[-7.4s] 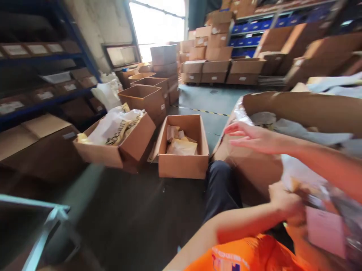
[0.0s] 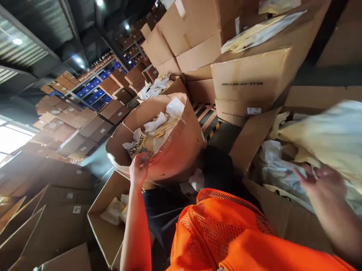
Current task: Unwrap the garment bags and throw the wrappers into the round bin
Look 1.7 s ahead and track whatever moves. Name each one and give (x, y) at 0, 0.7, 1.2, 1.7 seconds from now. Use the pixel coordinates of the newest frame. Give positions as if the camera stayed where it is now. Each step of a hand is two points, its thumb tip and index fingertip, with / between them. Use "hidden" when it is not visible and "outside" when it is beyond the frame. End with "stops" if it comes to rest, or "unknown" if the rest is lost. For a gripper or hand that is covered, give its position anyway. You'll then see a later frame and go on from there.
large round cardboard bin: (157, 139) (144, 137) (151, 139) (157, 141)
small white and yellow garment bag: (155, 123) (155, 123) (149, 128) (149, 128)
left hand: (152, 157)/(148, 154) (161, 163)/(160, 167) unknown
right hand: (318, 164)/(315, 159) (160, 134)/(151, 123) (156, 130)/(152, 125) (153, 127)/(154, 128)

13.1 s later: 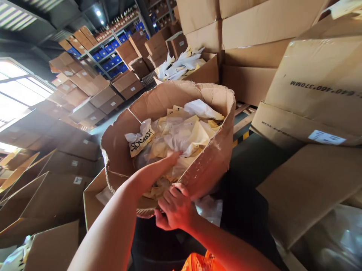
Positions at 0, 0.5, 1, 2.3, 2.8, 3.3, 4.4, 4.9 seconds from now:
large round cardboard bin: (171, 147) (159, 174) (64, 253) stops
white and yellow bag with pale garment: hidden (132, 115) (160, 193) (115, 216) outside hidden outside outside
large flat white and yellow garment bag: hidden hidden hidden (170, 227) (141, 235) (116, 241) (140, 228) (142, 230)
right hand: (158, 210)/(163, 207) (157, 210)/(159, 202) outside/(201, 244) (198, 239)/(192, 221) unknown

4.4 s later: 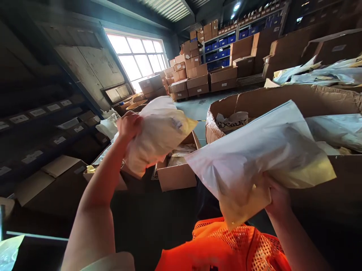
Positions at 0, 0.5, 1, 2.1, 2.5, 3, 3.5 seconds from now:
white and yellow bag with pale garment: (158, 134) (153, 124) hidden hidden hidden hidden hidden
crumpled garment bag with barcode label: hidden hidden (213, 144) (237, 154) (242, 196) hidden hidden
large flat white and yellow garment bag: (260, 162) (261, 164) (309, 159) outside outside (223, 162) hidden
left hand: (142, 118)/(141, 122) (151, 112)/(153, 110) (200, 164)/(203, 156) (234, 184)/(232, 171) (253, 218)/(258, 216) (198, 165)/(205, 166) unknown
right hand: (261, 172)/(254, 166) (258, 174)/(253, 170) (280, 175)/(279, 172) outside outside unknown

